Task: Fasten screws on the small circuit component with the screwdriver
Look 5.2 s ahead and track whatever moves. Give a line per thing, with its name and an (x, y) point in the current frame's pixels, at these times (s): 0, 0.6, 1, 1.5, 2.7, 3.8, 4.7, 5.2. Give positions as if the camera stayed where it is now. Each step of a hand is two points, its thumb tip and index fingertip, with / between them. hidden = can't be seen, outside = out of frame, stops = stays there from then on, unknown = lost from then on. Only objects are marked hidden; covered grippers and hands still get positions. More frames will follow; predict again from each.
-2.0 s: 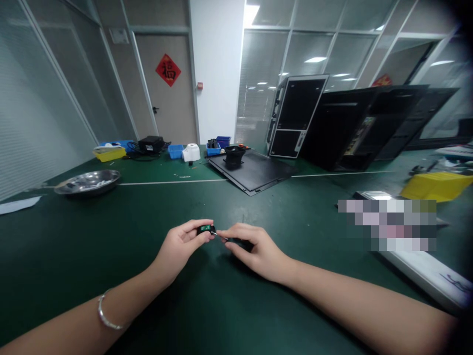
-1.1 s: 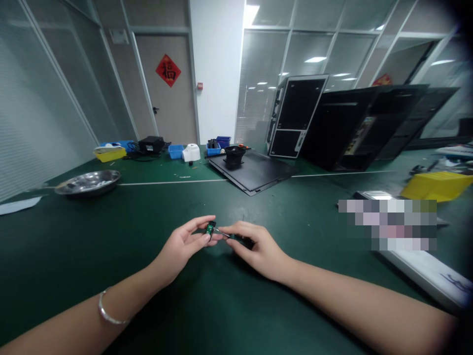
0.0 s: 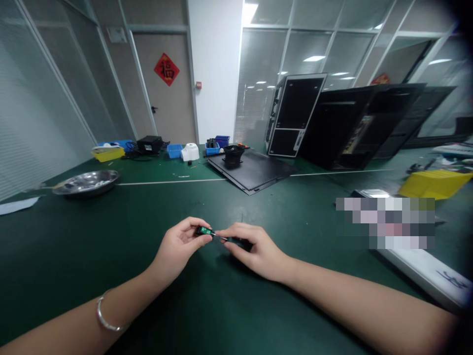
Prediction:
green-handled screwdriver: (232, 240) (232, 240) (233, 236) (234, 233) (234, 233) (241, 227) (235, 243) (234, 243)
small black plastic housing: (205, 233) (208, 237) (206, 233) hidden (210, 244) (212, 234) (216, 243) (216, 243)
small green circuit board: (205, 231) (208, 234) (206, 231) hidden (221, 246) (230, 229) (221, 242) (221, 242)
left hand: (213, 235)/(209, 227) (215, 236)/(215, 230) (211, 232)/(213, 228) (221, 250)/(227, 255) (218, 252)/(216, 240) (214, 243)/(214, 226) (222, 254)/(221, 237) (221, 255)/(221, 237)
right hand: (226, 244)/(213, 237) (227, 244)/(213, 236) (228, 241)/(215, 232) (228, 236)/(218, 228) (228, 236)/(220, 231) (231, 232)/(229, 219) (224, 249)/(217, 231) (227, 249)/(217, 232)

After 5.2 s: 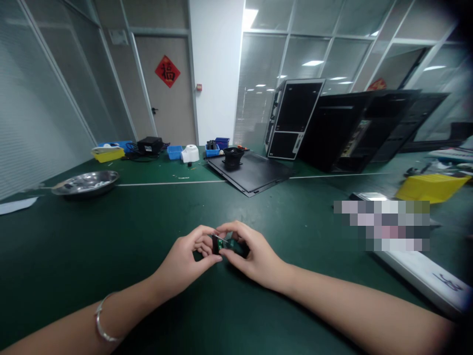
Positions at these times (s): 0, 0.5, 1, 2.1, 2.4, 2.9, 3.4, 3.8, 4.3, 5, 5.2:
green-handled screwdriver: (234, 245) (234, 245) (233, 243) (230, 249) (228, 251) (228, 254) (235, 235) (233, 237) stops
small black plastic housing: (216, 245) (215, 243) (212, 242) (208, 242) (207, 242) (207, 241) (211, 232) (209, 234) stops
small green circuit board: (221, 244) (220, 243) (213, 242) (209, 242) (209, 240) (210, 235) stops
left hand: (221, 256)/(221, 239) (219, 247)/(221, 239) (214, 247)/(216, 234) (210, 249)/(213, 238) (210, 249)/(213, 238) (209, 248)/(212, 239) (208, 232)/(216, 222) (205, 229)/(214, 229) (210, 236)/(215, 230) stops
right hand: (226, 251)/(217, 234) (223, 251)/(216, 235) (223, 248)/(216, 234) (224, 252)/(211, 247) (225, 253)/(210, 246) (223, 257)/(209, 248) (229, 237)/(216, 225) (228, 241)/(215, 232) stops

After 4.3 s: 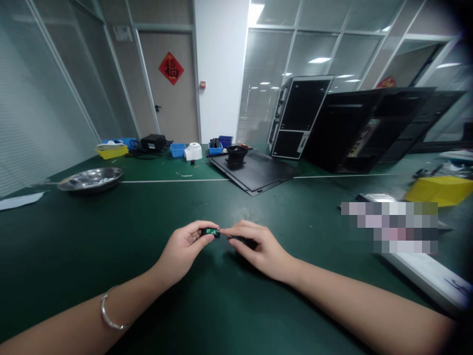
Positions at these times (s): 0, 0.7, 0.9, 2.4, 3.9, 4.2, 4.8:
small black plastic housing: (211, 234) (212, 236) (212, 235) (210, 233) (211, 236) (217, 243) (221, 261)
small green circuit board: (211, 232) (211, 232) (212, 231) (212, 231) (210, 232) (216, 238) (231, 254)
left hand: (214, 235)/(219, 229) (216, 235)/(219, 230) (216, 234)/(219, 229) (217, 233)/(211, 226) (217, 234)/(215, 228) (219, 240)/(220, 237) (224, 248)/(227, 251)

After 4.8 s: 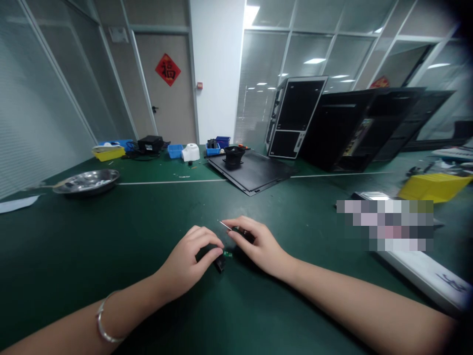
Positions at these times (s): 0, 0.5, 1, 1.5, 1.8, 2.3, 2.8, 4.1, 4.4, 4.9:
green-handled screwdriver: (237, 230) (233, 242) (240, 234) (233, 244) (234, 243) (233, 246) (231, 247) (232, 246) stops
small black plastic housing: (218, 261) (216, 256) (218, 245) (217, 246) (217, 245) (216, 246) (217, 246) (216, 244) (214, 244) (211, 241)
small green circuit board: (228, 254) (226, 254) (227, 235) (221, 247) (222, 244) (220, 246) (220, 247) (220, 245) (217, 245) (212, 240)
left hand: (221, 249)/(224, 251) (222, 265)/(216, 255) (223, 257)/(222, 236) (226, 259)/(221, 241) (226, 258)/(220, 241) (225, 260)/(220, 244) (221, 248)/(221, 241) (220, 248)/(220, 237) (217, 246)/(219, 239) (215, 240)/(216, 233)
right hand: (231, 234)/(221, 226) (237, 258)/(224, 248) (232, 242)/(230, 228) (225, 253)/(223, 237) (225, 251)/(224, 236) (226, 254)/(221, 241) (223, 254)/(221, 243) (225, 252)/(219, 240) (226, 255)/(218, 241) (227, 250)/(221, 236)

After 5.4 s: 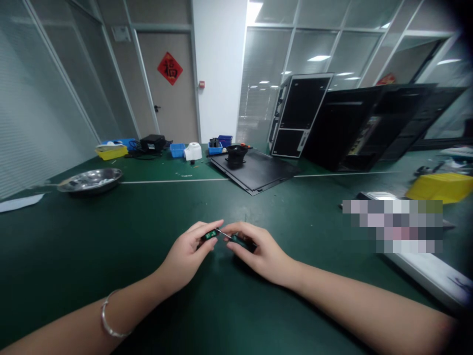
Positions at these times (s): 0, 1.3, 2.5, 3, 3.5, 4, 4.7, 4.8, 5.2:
small black plastic housing: (210, 236) (210, 235) (213, 237) (212, 238) (213, 229) (207, 226) (209, 233) stops
left hand: (215, 238)/(224, 221) (214, 236)/(220, 230) (217, 239)/(220, 231) (217, 239)/(221, 232) (211, 226)/(214, 220) (213, 231)/(213, 218) (218, 236)/(210, 232) (218, 235)/(213, 226) (218, 235)/(216, 227)

